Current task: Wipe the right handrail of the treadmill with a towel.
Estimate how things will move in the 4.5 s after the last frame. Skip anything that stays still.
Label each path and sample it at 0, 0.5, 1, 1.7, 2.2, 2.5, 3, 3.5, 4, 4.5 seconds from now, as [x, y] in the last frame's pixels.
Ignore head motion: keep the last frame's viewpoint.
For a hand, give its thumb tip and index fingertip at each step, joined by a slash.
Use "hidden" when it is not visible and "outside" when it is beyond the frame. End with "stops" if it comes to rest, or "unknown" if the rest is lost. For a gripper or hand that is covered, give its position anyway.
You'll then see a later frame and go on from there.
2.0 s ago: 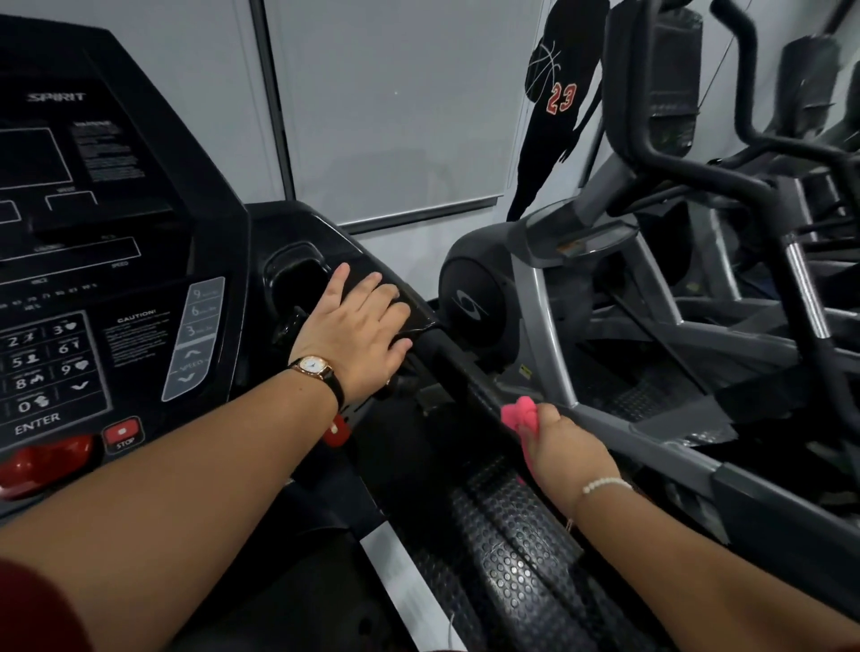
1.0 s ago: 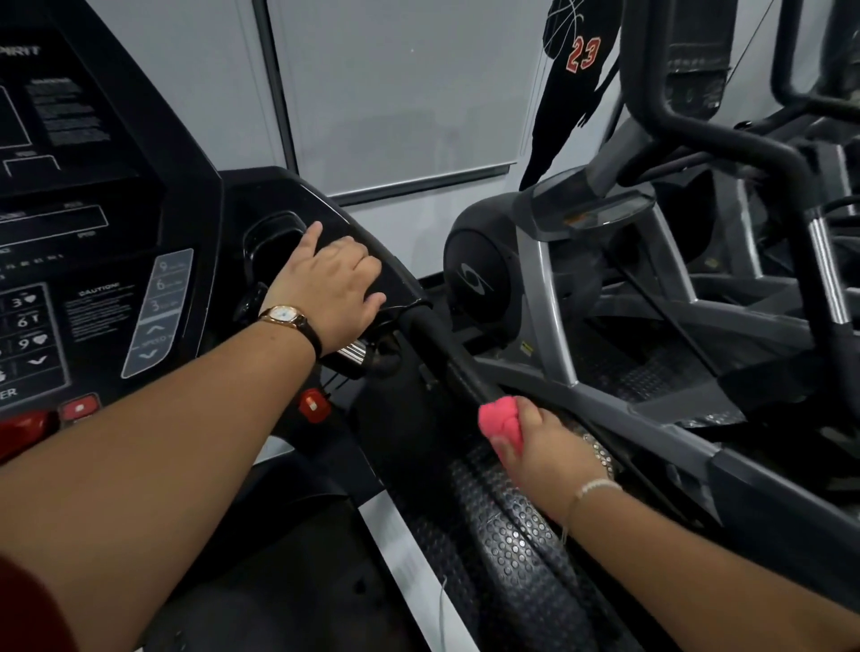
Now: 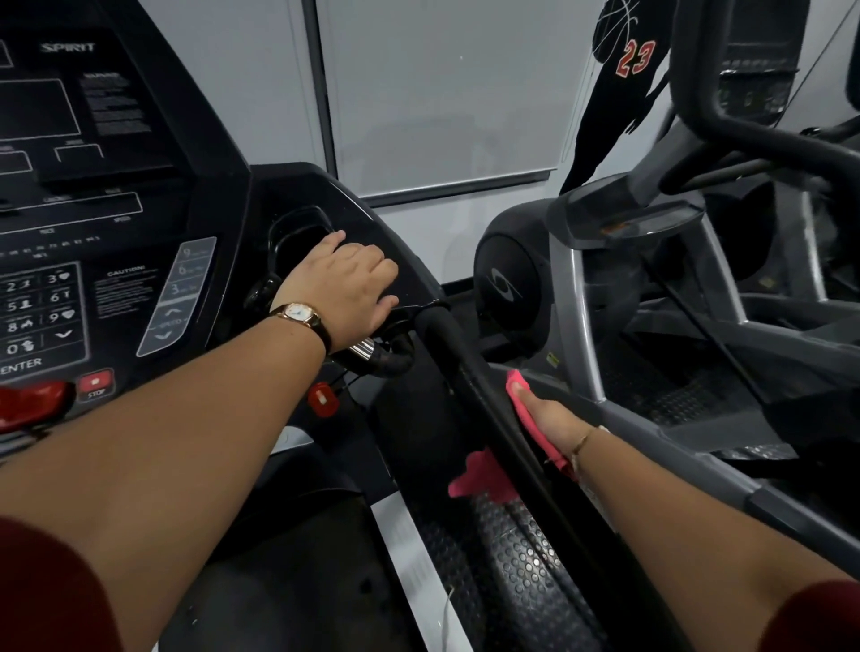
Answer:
pink towel: [527, 419] [517, 419] [540, 437] [494, 430] [476, 403] [512, 400] [465, 401] [480, 404] [524, 406] [499, 409]
right hand: [503, 375]/[494, 416] [503, 397]/[515, 401] [524, 415]/[525, 419] [483, 435]/[505, 383] [469, 430]/[501, 335] [475, 405]/[476, 389] [464, 428]/[486, 344] [463, 429]/[493, 330] [517, 397]/[521, 404] [470, 405]/[497, 389]

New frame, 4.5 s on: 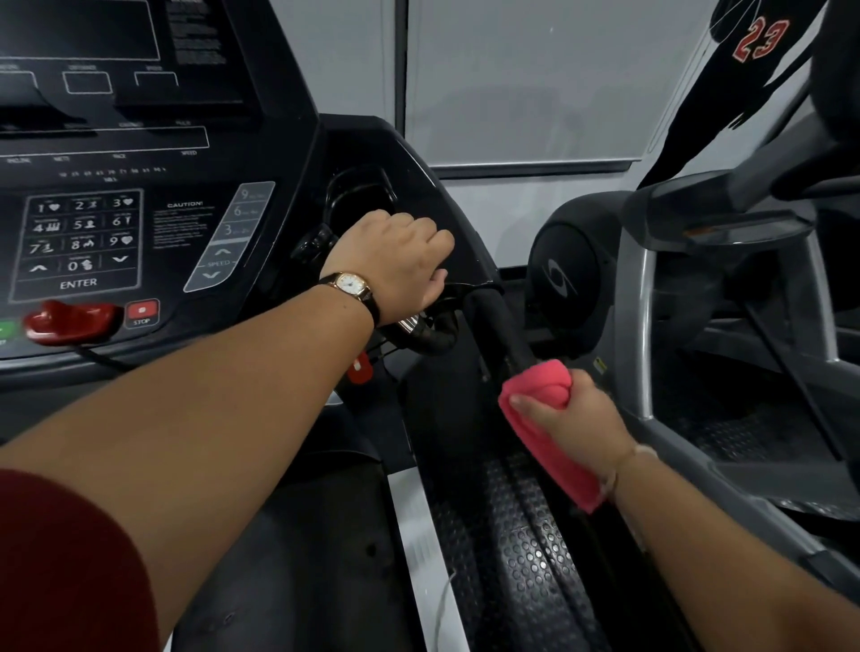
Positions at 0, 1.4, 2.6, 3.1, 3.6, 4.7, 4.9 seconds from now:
pink towel: [542, 410] [532, 375] [510, 331] [512, 307] [512, 306] [481, 313] [476, 295]
left hand: [443, 264]/[427, 247] [446, 266]/[432, 245] [441, 267]/[433, 261] stops
right hand: [511, 399]/[543, 388] [525, 325]/[528, 328] [500, 290]/[498, 297] [498, 304]/[491, 302] [488, 333]/[489, 293] [471, 327]/[491, 303] [465, 283]/[489, 285]

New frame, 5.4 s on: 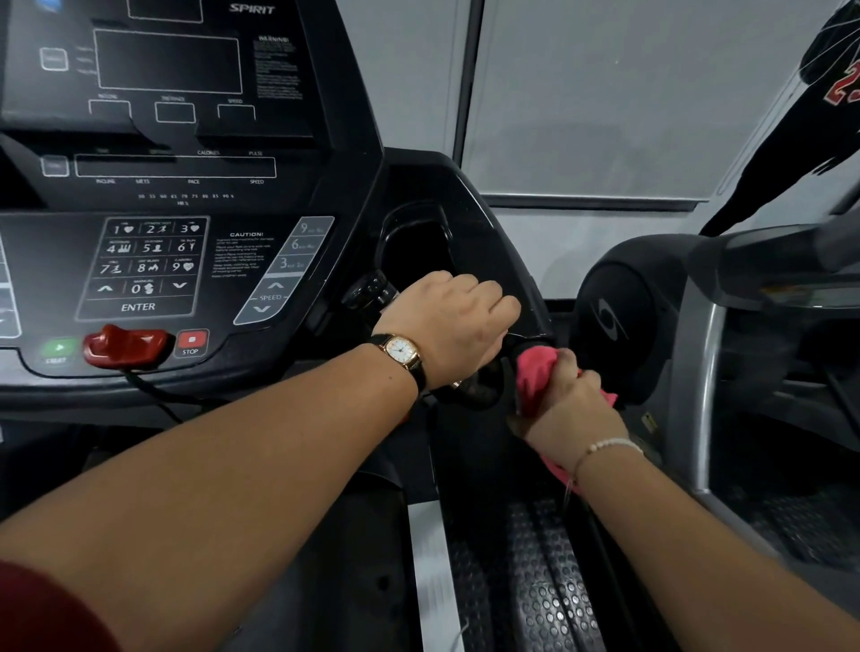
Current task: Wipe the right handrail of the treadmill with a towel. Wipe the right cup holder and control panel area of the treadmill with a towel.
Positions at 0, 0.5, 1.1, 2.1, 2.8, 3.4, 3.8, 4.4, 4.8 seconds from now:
pink towel: [536, 376] [552, 370] [572, 381] [545, 409] [529, 368] [567, 475] [526, 383] [394, 360] [425, 338]
left hand: [497, 324]/[488, 316] [494, 324]/[487, 316] [493, 325]/[486, 317] [498, 321]/[485, 310] [490, 325]/[483, 316] [486, 326]/[479, 319] [489, 329]/[483, 319] [374, 212]/[394, 192] [330, 268]/[350, 249]
right hand: [509, 413]/[562, 356] [515, 349]/[548, 363] [519, 420]/[511, 381] [539, 446]/[520, 400] [504, 352]/[545, 364] [562, 511]/[595, 439] [520, 391]/[545, 370] [350, 354]/[394, 282] [412, 257]/[414, 299]

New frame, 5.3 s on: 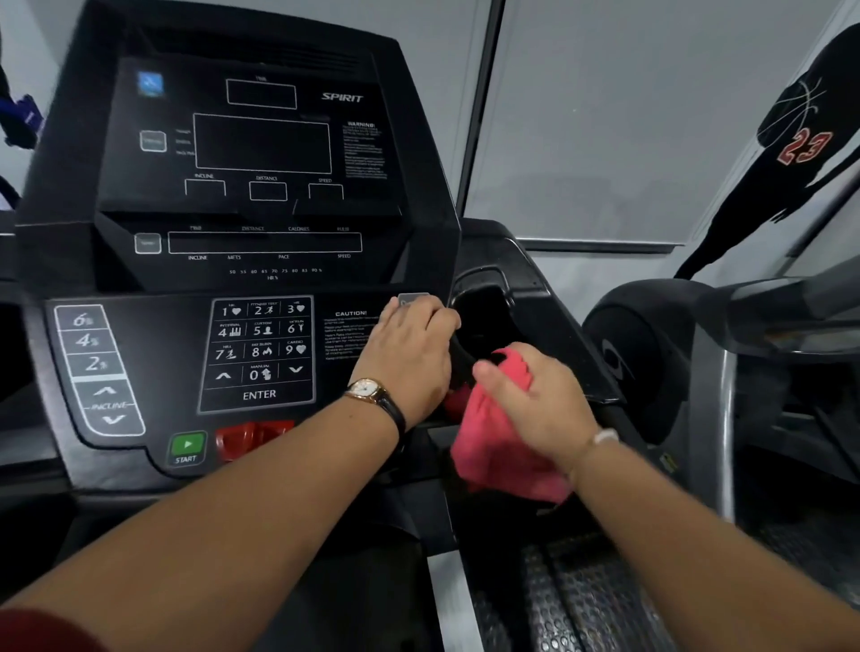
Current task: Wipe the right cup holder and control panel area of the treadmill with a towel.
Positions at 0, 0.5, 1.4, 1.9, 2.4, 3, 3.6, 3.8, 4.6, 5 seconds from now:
pink towel: [494, 441] [477, 390] [535, 434] [533, 454] [544, 477] [562, 484] [555, 476] [557, 472] [564, 468] [572, 484]
left hand: [432, 348]/[448, 328] [430, 343]/[448, 320] [512, 294]/[507, 272] [533, 308]/[537, 283] [522, 311]/[530, 291] [518, 313]/[516, 282] [515, 311]/[515, 279] [515, 312]/[515, 281] [514, 315]/[518, 288] [511, 316]/[516, 290]
right hand: [468, 361]/[478, 367] [449, 371]/[463, 371] [524, 346]/[516, 388] [532, 362]/[531, 403] [577, 433]/[550, 437] [570, 439]/[560, 423] [567, 426]/[539, 416] [541, 504]/[551, 426] [518, 475]/[539, 438] [564, 487]/[537, 448]

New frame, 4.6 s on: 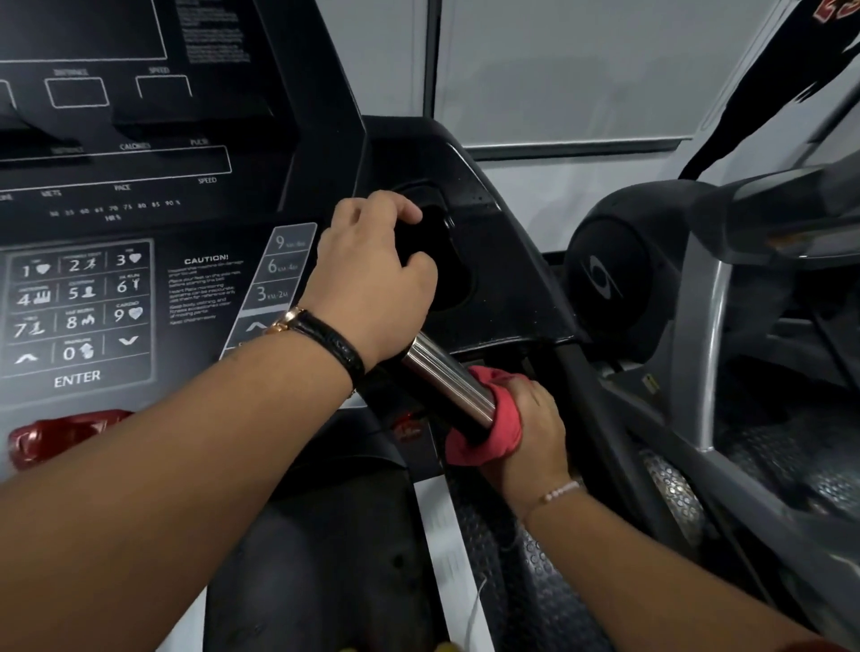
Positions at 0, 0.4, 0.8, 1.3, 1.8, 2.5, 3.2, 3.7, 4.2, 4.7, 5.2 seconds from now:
pink towel: [499, 423] [518, 434] [508, 425] [502, 418] [482, 394] [452, 378] [448, 383] [451, 310] [448, 318] [477, 322] [479, 315]
left hand: [417, 246]/[420, 208] [413, 248]/[420, 211] [409, 243]/[417, 208] [410, 246]/[416, 208] [411, 244]/[415, 205] [397, 240]/[398, 199] [434, 227]/[413, 199] [386, 188]/[378, 132] [387, 178]/[374, 119] [393, 179]/[371, 122] [395, 185]/[376, 123]
right hand: [443, 436]/[473, 390] [507, 439]/[481, 396] [499, 437]/[515, 416] [510, 401]/[502, 407] [459, 323]/[464, 362] [417, 298]/[419, 341] [426, 372]/[431, 340] [418, 299]/[438, 277] [416, 316]/[425, 307] [445, 297]/[458, 286] [457, 270]/[467, 260]

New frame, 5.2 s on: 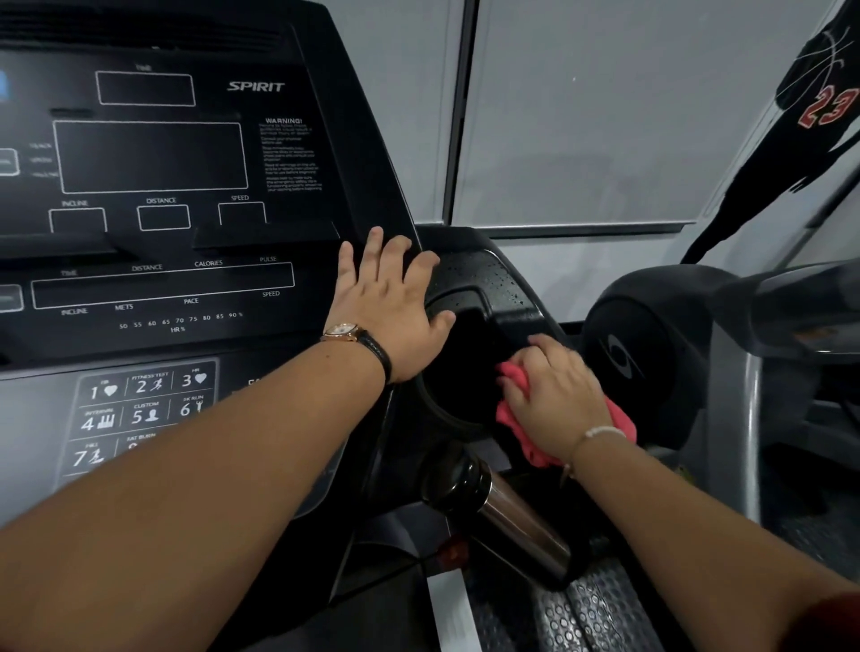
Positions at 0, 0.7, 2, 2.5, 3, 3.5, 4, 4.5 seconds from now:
pink towel: [527, 423] [533, 427] [570, 431] [571, 439] [588, 433] [598, 430] [620, 441] [599, 423]
left hand: [452, 302]/[434, 243] [453, 302]/[437, 241] [449, 288]/[477, 245] [502, 338]/[521, 307] [523, 430]/[526, 389] stops
right hand: [504, 377]/[512, 364] [510, 408]/[504, 384] [564, 403]/[563, 386] [569, 437]/[584, 415] [599, 405]/[597, 378] [606, 403]/[598, 371] [620, 414]/[604, 385] [606, 372]/[592, 370]

